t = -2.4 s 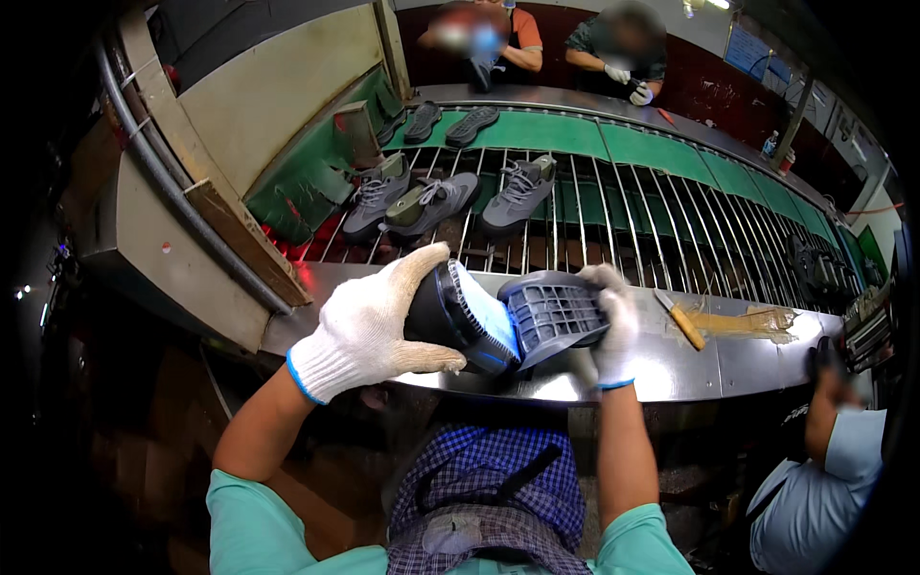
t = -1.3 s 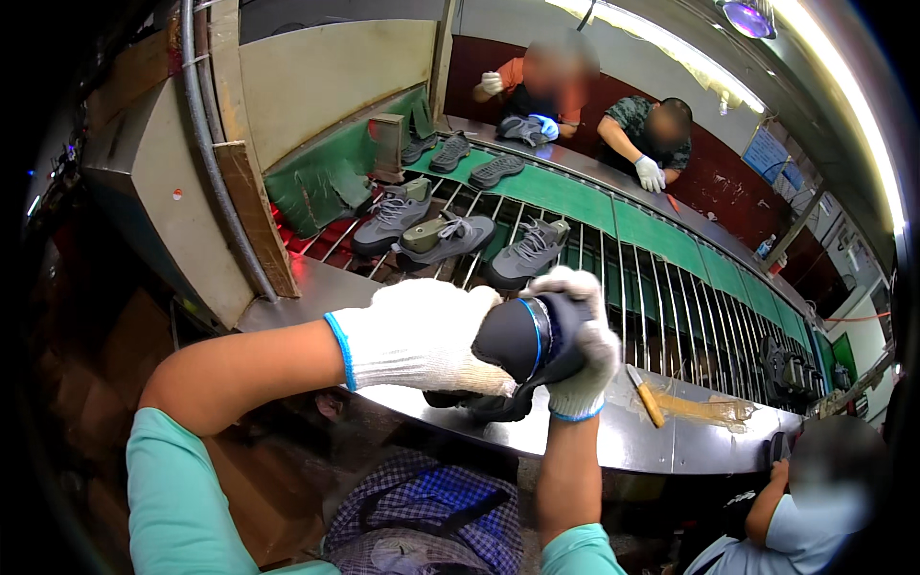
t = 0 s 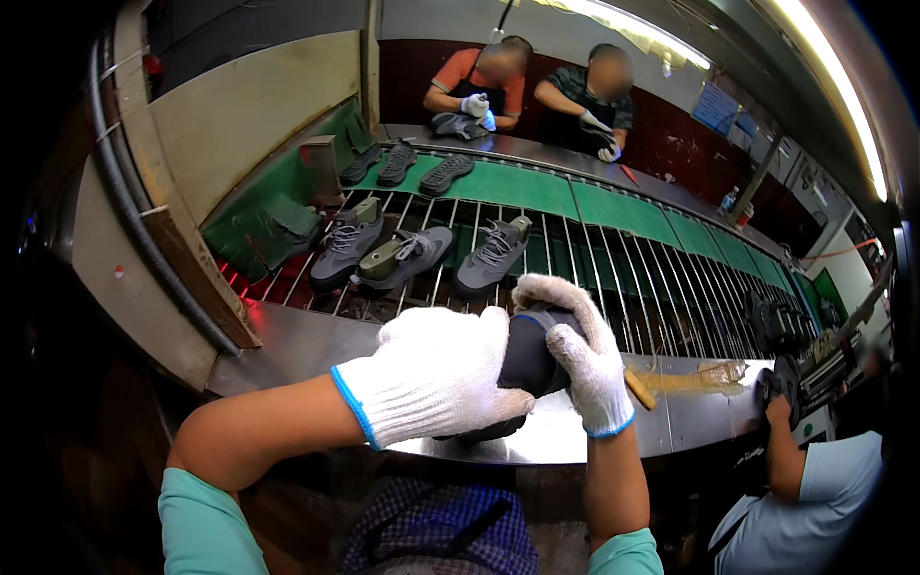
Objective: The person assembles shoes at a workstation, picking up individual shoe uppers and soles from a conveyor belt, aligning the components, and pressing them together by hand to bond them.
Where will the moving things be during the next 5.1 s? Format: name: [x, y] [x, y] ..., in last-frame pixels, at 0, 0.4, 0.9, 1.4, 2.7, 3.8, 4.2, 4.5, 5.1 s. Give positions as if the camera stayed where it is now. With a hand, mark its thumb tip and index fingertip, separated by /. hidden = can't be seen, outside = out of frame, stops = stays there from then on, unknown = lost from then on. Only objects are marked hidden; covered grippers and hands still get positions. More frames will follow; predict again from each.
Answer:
gray laced shoe upper on a last: [517, 367] [459, 341] [411, 333] [507, 489] [476, 510] [572, 269] stops
dark gray rubber shoe sole: [556, 352] [501, 356] [455, 334] [551, 466] [517, 506] [595, 268] stops
left hand: [522, 406]/[473, 342] [486, 340]/[453, 281] [427, 332]/[392, 277] [524, 555]/[527, 510] outside [300, 360]/[291, 345] [299, 380]/[293, 363] [293, 382]/[287, 365] [287, 379]/[283, 363]
right hand: [546, 326]/[530, 292] [503, 264]/[501, 238] [476, 395]/[481, 356] [584, 518]/[590, 463] [504, 506]/[531, 499] [528, 337]/[527, 340] [447, 316]/[453, 320] [440, 315]/[445, 318] [434, 316]/[439, 321]

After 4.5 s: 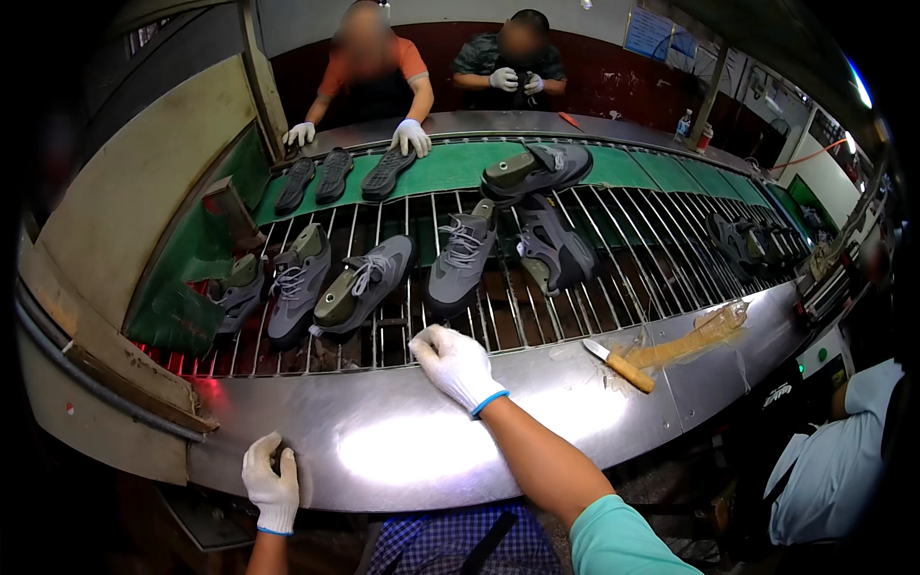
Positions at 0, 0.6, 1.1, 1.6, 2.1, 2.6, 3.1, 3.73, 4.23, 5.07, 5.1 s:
left hand: [286, 454]/[275, 439] [280, 452]/[270, 438] [279, 456]/[270, 443] [282, 452]/[271, 441] [280, 452]/[269, 441] [276, 453]/[266, 443] [273, 449]/[265, 439] [280, 428]/[276, 418] [277, 426]/[270, 414] outside/[631, 556] outside
right hand: [415, 343]/[422, 342] [409, 346]/[416, 347] [402, 347]/[409, 343] [409, 345]/[415, 342] [406, 346]/[413, 343] [398, 347]/[405, 344] [396, 342]/[404, 338] [412, 327]/[421, 319] [405, 326]/[410, 316] [414, 329]/[408, 327] [421, 324]/[415, 322]

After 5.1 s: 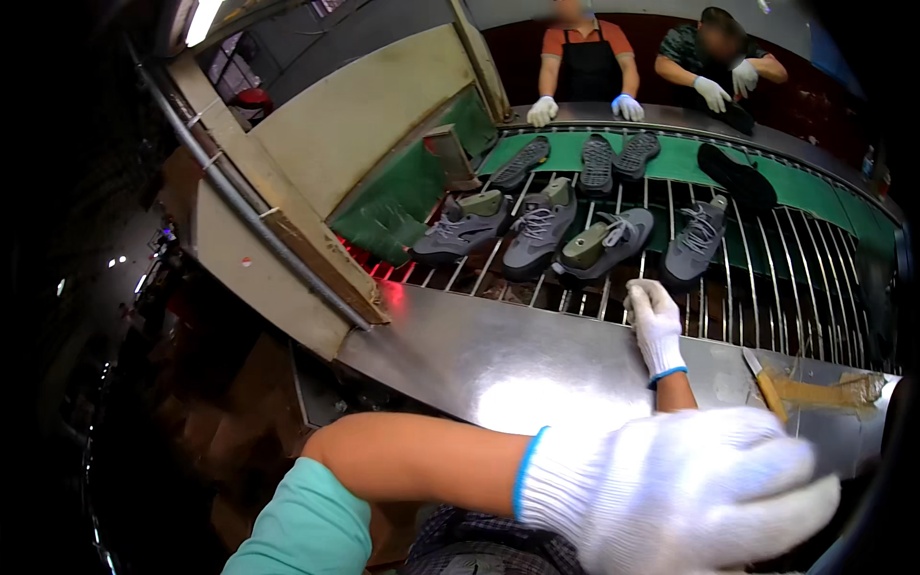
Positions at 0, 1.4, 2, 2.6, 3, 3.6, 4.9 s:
left hand: [730, 530]/[775, 518] [482, 303]/[479, 298] [485, 302]/[483, 298] [480, 302]/[477, 297] [478, 300]/[476, 296] [472, 301]/[470, 297] [467, 300]/[466, 295]
right hand: [624, 292]/[619, 290] [624, 299]/[620, 300] [628, 297]/[624, 298] [624, 292]/[619, 294] [619, 292]/[614, 294] [603, 299]/[601, 299] [585, 304]/[586, 300]

